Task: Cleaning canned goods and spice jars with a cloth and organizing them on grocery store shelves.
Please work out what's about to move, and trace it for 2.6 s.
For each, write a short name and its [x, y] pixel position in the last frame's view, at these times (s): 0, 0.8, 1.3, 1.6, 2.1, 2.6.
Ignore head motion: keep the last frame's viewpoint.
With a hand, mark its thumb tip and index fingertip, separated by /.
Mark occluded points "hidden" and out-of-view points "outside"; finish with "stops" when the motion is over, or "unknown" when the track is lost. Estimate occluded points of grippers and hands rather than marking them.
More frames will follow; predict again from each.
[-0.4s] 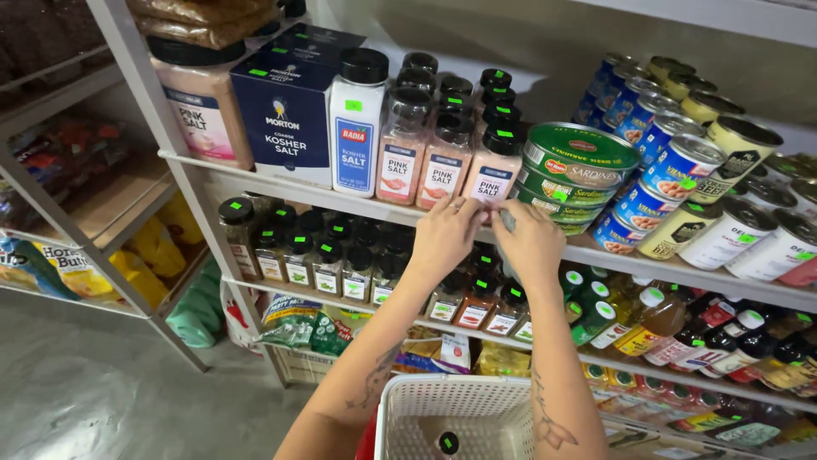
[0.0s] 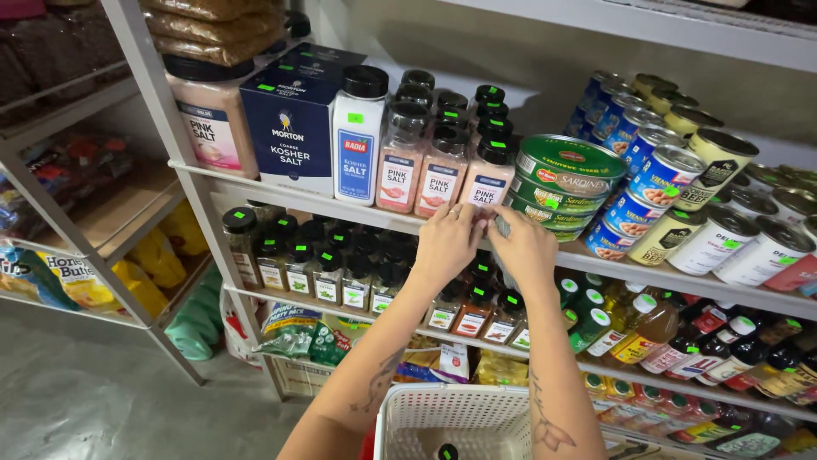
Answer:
pink salt jar with black lid: [489, 179] [487, 176] [488, 174] [488, 173] [487, 169] [478, 226]
grey cloth: [502, 234] [500, 239] [500, 237] [500, 237] [499, 238] [515, 289]
left hand: [483, 223]/[472, 217] [478, 220]/[473, 211] [478, 221]/[473, 203] [477, 221]/[473, 200] [472, 218]/[471, 197] [488, 298]/[490, 261]
right hand: [492, 225]/[493, 210] [489, 228]/[487, 211] [488, 227]/[488, 207] [490, 228]/[491, 208] [487, 226]/[490, 208] [497, 268]/[506, 250]

